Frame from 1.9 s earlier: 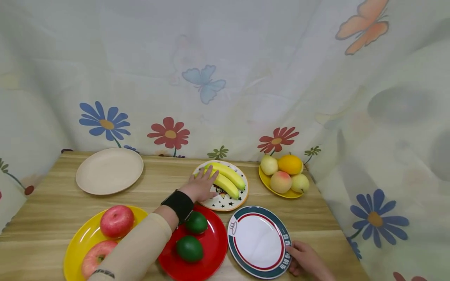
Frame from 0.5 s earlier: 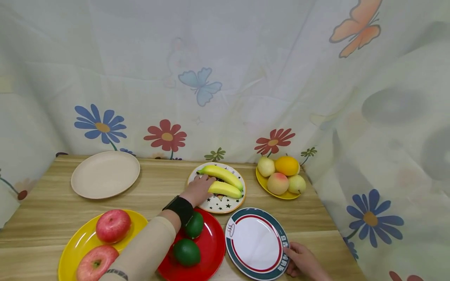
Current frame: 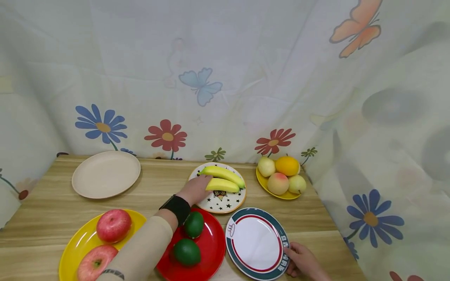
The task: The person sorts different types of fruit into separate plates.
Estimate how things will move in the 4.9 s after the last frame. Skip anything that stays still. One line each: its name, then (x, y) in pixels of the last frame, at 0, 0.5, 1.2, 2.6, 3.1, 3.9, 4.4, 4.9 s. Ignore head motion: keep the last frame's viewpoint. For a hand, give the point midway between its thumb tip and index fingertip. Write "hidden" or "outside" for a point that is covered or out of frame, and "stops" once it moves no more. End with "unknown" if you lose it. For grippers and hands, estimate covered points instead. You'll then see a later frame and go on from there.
yellow banana: (217, 184) (223, 178) (234, 179) (263, 211) (262, 220) (260, 226) stops
left hand: (217, 183) (222, 178) (232, 179) (258, 210) (257, 219) (258, 223) (257, 224) (259, 221)

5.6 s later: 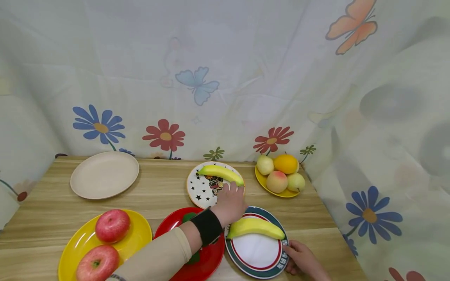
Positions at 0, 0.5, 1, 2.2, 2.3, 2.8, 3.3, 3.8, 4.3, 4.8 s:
yellow banana: (222, 172) (222, 172) (224, 173) (224, 177) (224, 176) (221, 180) (228, 176) (222, 176) (225, 176) (229, 180)
left hand: (248, 194) (229, 173) (220, 171) (219, 177) (219, 176) (217, 183) (226, 178) (224, 177) (224, 179) (227, 183)

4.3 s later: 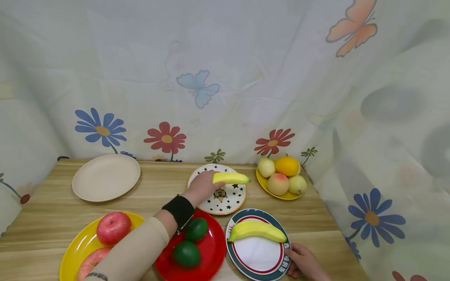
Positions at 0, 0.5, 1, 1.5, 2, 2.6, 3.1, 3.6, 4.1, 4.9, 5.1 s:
yellow banana: (226, 178) (230, 182) (240, 199) (257, 219) (261, 240) (260, 246) (259, 242) stops
left hand: (225, 181) (228, 185) (235, 201) (249, 221) (255, 239) (255, 247) (252, 241) (249, 245) stops

